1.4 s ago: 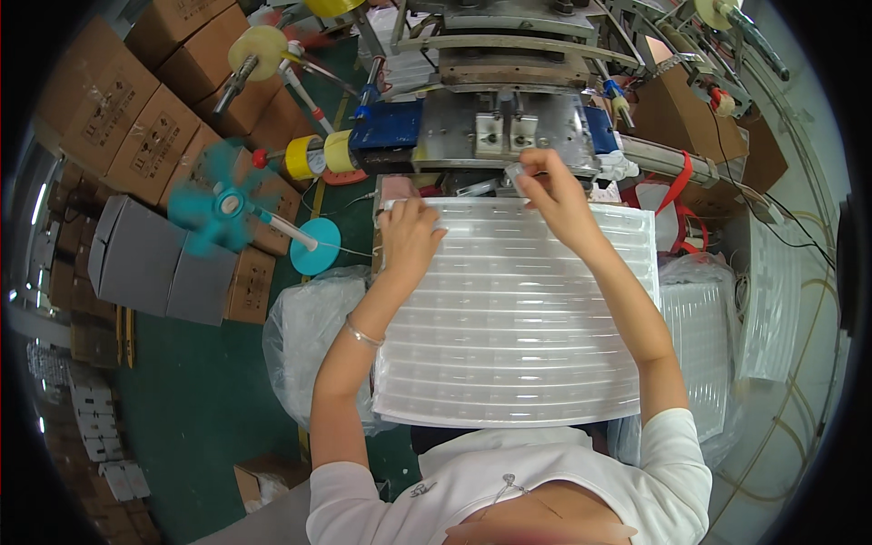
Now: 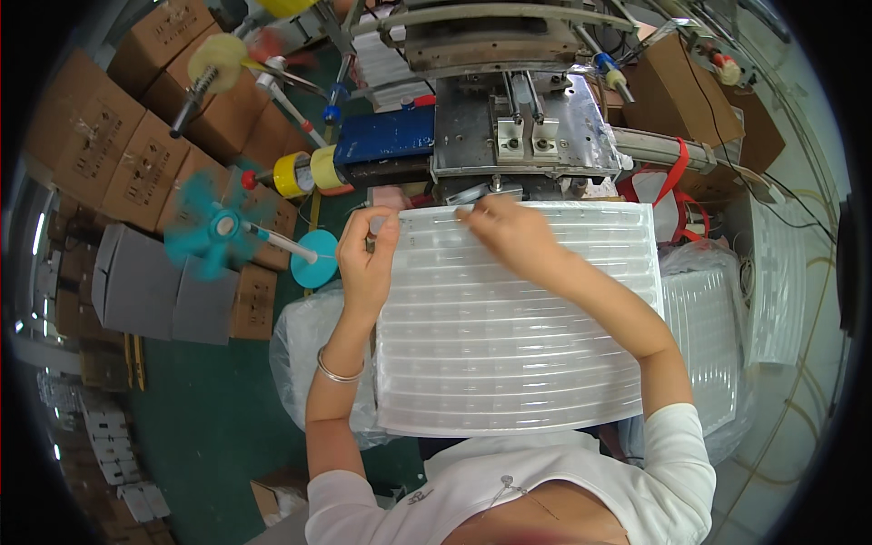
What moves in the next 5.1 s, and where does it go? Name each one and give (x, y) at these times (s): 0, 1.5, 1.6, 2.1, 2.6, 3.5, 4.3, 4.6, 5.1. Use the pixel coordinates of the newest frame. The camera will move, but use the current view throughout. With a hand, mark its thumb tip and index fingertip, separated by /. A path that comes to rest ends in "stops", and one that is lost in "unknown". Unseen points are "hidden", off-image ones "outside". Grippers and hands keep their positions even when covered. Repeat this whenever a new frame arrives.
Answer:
small translucent plastic tube: (520, 98) (498, 96) (481, 160) (461, 221) hidden hidden hidden hidden hidden
small translucent plastic tube: (466, 211) (549, 108) (523, 95) (522, 89) (522, 89) (522, 89) (470, 216) (491, 252) (475, 239)
small translucent plastic tube: hidden hidden hidden hidden (500, 228) (581, 162) (493, 97) stops
small translucent plastic tube: hidden hidden hidden hidden hidden hidden hidden (524, 228) (548, 205)
left hand: (396, 224)/(391, 219) (513, 119)/(502, 100) (486, 169)/(480, 144) (458, 236)/(455, 219) (477, 245)/(476, 224) (489, 159)/(482, 132) (484, 224)/(474, 202) (503, 261)/(489, 240) (455, 267)/(454, 257)
right hand: (486, 228)/(470, 212) (548, 127)/(552, 109) (520, 110)/(522, 94) (535, 172)/(528, 154) (517, 242)/(507, 232) (572, 185)/(572, 160) (561, 144)/(566, 118) (539, 250)/(517, 238) (545, 212)/(547, 199)

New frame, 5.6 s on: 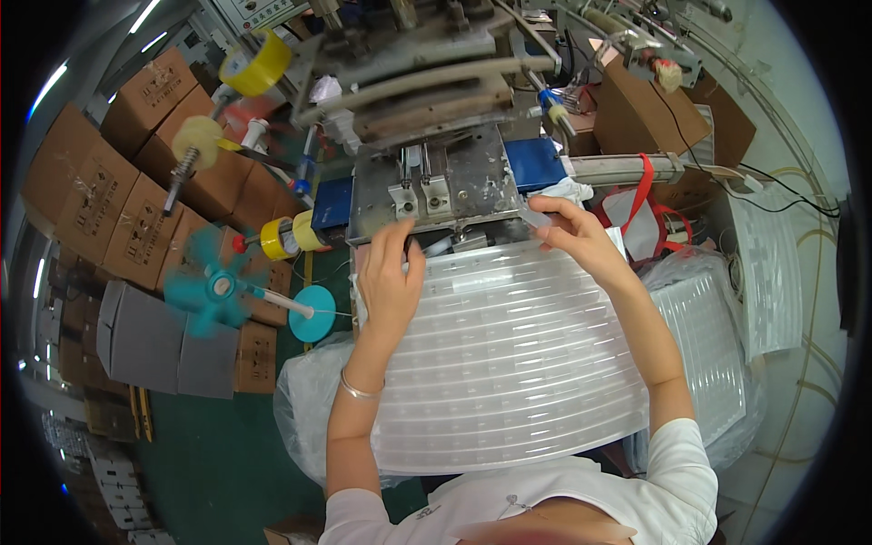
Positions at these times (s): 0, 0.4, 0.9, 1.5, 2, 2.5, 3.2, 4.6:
small translucent plastic tube: (413, 158) (440, 158) (461, 263) hidden hidden hidden hidden hidden
small translucent plastic tube: (534, 215) (472, 148) (470, 140) hidden hidden (446, 147) (457, 274) (510, 279)
small translucent plastic tube: hidden hidden hidden (544, 243) (561, 220) (478, 151) (458, 151) hidden
left hand: (418, 248)/(413, 226) (453, 193)/(443, 172) (468, 288)/(472, 278) (489, 284)/(496, 263) (465, 271)/(466, 243) (462, 187)/(453, 162) (462, 292)/(451, 271) (448, 325)/(449, 317)
right hand: (538, 229)/(528, 207) (480, 161)/(479, 144) (512, 216)/(505, 199) (541, 255)/(541, 240) (566, 230)/(558, 209) (492, 169)/(490, 147) (550, 260)/(535, 252) (544, 268)/(540, 257)

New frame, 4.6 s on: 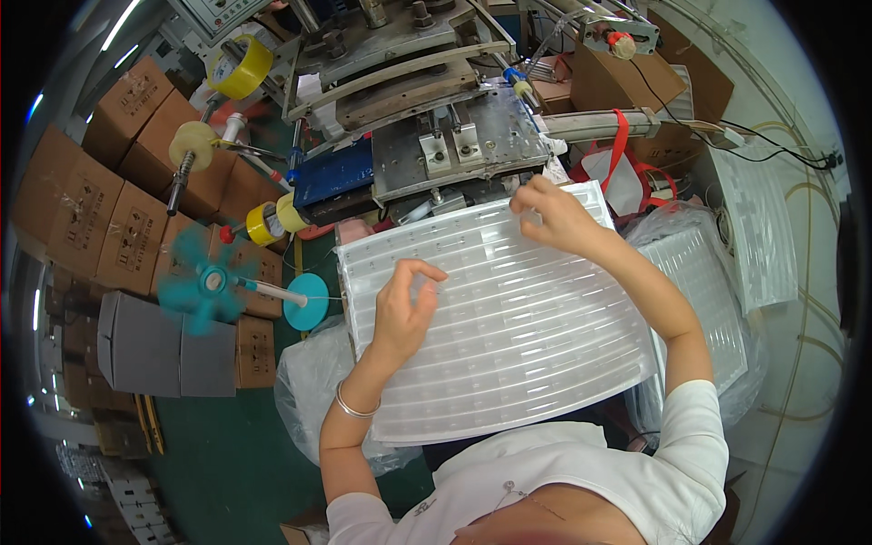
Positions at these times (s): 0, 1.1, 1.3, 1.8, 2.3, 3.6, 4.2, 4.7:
small translucent plastic tube: hidden (422, 107) (445, 193) (500, 212) hidden hidden hidden hidden
small translucent plastic tube: (526, 213) (461, 111) (445, 102) (437, 108) hidden (444, 219) (461, 238) hidden
small translucent plastic tube: hidden hidden hidden (531, 206) (571, 177) (442, 107) hidden hidden
small translucent plastic tube: hidden hidden hidden hidden hidden hidden (561, 209) (552, 181)
left hand: (433, 286)/(433, 277) (444, 141)/(431, 129) (461, 204)/(451, 184) (496, 236)/(495, 222) (522, 231)/(527, 214) (450, 227)/(440, 208) (476, 240)/(472, 235) (454, 243)/(460, 236)
right hand: (527, 225)/(522, 215) (466, 127)/(470, 108) (444, 121)/(447, 108) (541, 215)/(534, 204) (568, 189)/(569, 175) (447, 121)/(448, 102) (576, 220)/(562, 216) (551, 191)/(554, 177)

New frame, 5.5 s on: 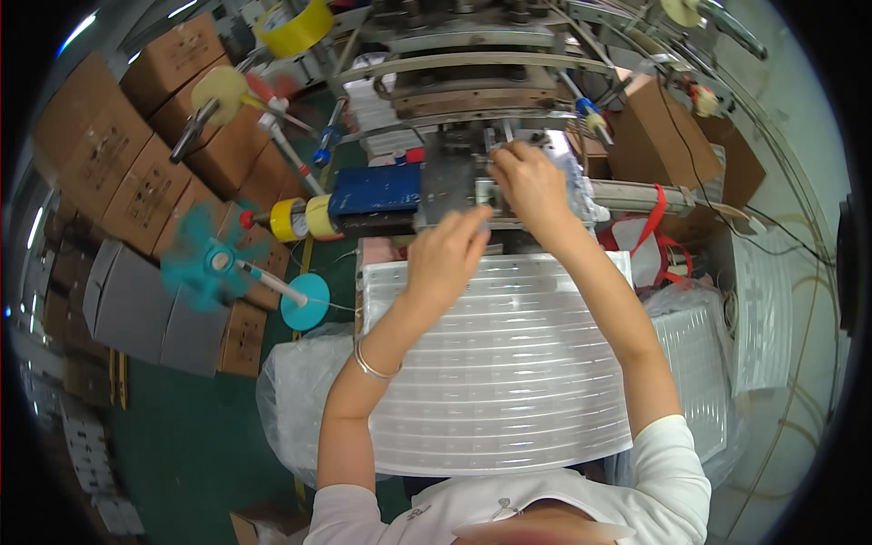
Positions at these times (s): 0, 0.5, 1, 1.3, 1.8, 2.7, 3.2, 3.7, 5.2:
small translucent plastic tube: (484, 218) (501, 275) (566, 272) hidden hidden hidden hidden hidden hidden
small translucent plastic tube: (497, 150) (501, 143) (501, 143) (501, 143) (501, 143) (556, 240) (601, 259) hidden hidden
small translucent plastic tube: hidden hidden (606, 275) (643, 253) (576, 214) (501, 145) (501, 145) (501, 145) hidden
left hand: (483, 236)/(483, 214) (509, 292)/(511, 270) (559, 288)/(563, 280) (530, 282)/(542, 271) (471, 209)/(462, 187) (551, 263)/(557, 239) (591, 282)/(597, 270) (596, 291)/(614, 272) (349, 344)/(348, 331)
right hand: (496, 170)/(497, 156) (579, 205)/(581, 184) (611, 290)/(602, 283) (632, 264)/(636, 247) (579, 230)/(580, 209) (583, 205)/(592, 185) (675, 279)/(672, 267) (660, 281)/(657, 269) (408, 304)/(398, 289)

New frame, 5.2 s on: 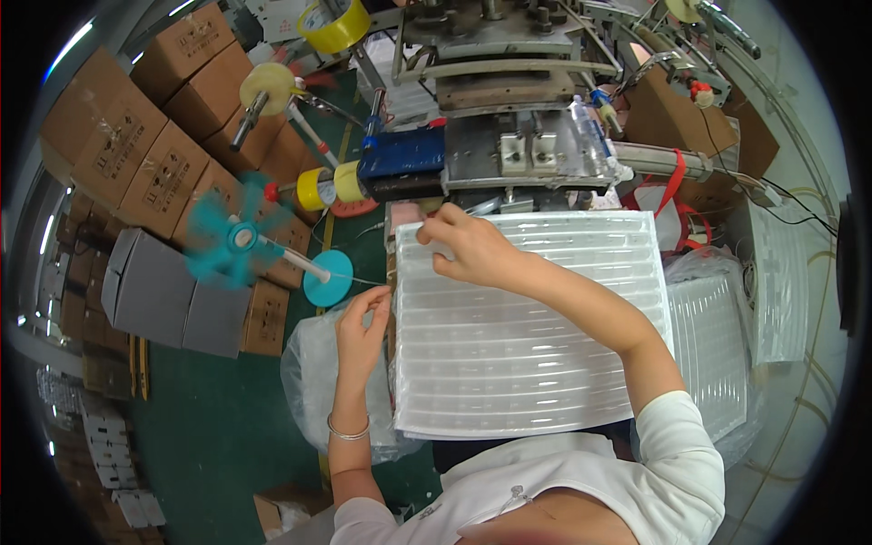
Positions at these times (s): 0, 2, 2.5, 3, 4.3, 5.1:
small translucent plastic tube: hidden (342, 296) (407, 266) hidden hidden hidden
small translucent plastic tube: (426, 237) hidden hidden (505, 104) (427, 250) hidden
small translucent plastic tube: hidden (426, 261) (513, 200) (606, 157) hidden (479, 114)
small translucent plastic tube: hidden hidden hidden hidden (466, 254) (571, 163)
left hand: (384, 302)/(383, 289) (318, 277)/(335, 270) (391, 253)/(406, 252) (536, 155)/(526, 138) (433, 272)/(430, 256) (468, 211)/(461, 189)
right hand: (445, 259)/(434, 244) (432, 276)/(428, 267) (510, 207)/(510, 191) (607, 173)/(610, 155) (478, 267)/(467, 263) (580, 181)/(576, 157)

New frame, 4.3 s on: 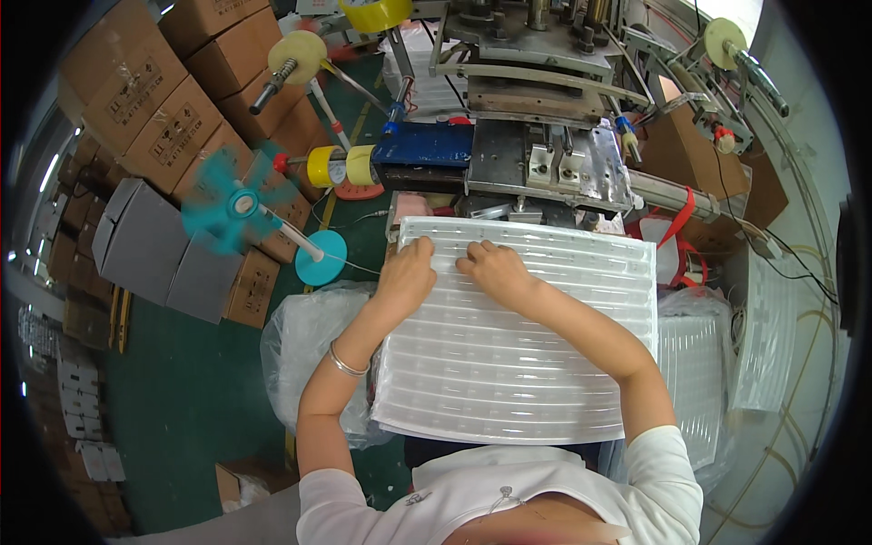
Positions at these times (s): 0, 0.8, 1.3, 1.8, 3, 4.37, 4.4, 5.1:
small translucent plastic tube: hidden (501, 122) (534, 156) (427, 215) (461, 237) hidden hidden hidden
small translucent plastic tube: (465, 258) (583, 185) (555, 127) (554, 122) hidden (471, 245) (472, 245) hidden
small translucent plastic tube: hidden hidden hidden hidden (560, 211) (549, 132) (549, 132) (533, 124)
small translucent plastic tube: hidden hidden hidden hidden hidden (509, 264) (511, 262) (571, 232)
left hand: (429, 270)/(429, 255) (475, 215)/(471, 192) (529, 174)/(530, 151) (441, 223)/(433, 204) (469, 246)/(478, 227) (472, 275)/(473, 251) (475, 273)/(476, 249) (479, 263)/(487, 248)
right hand: (474, 272)/(463, 266) (589, 203)/(589, 180) (559, 139)/(560, 123) (579, 175)/(583, 157) (573, 225)/(570, 210) (519, 279)/(510, 271) (520, 278)/(512, 270) (568, 240)/(568, 225)

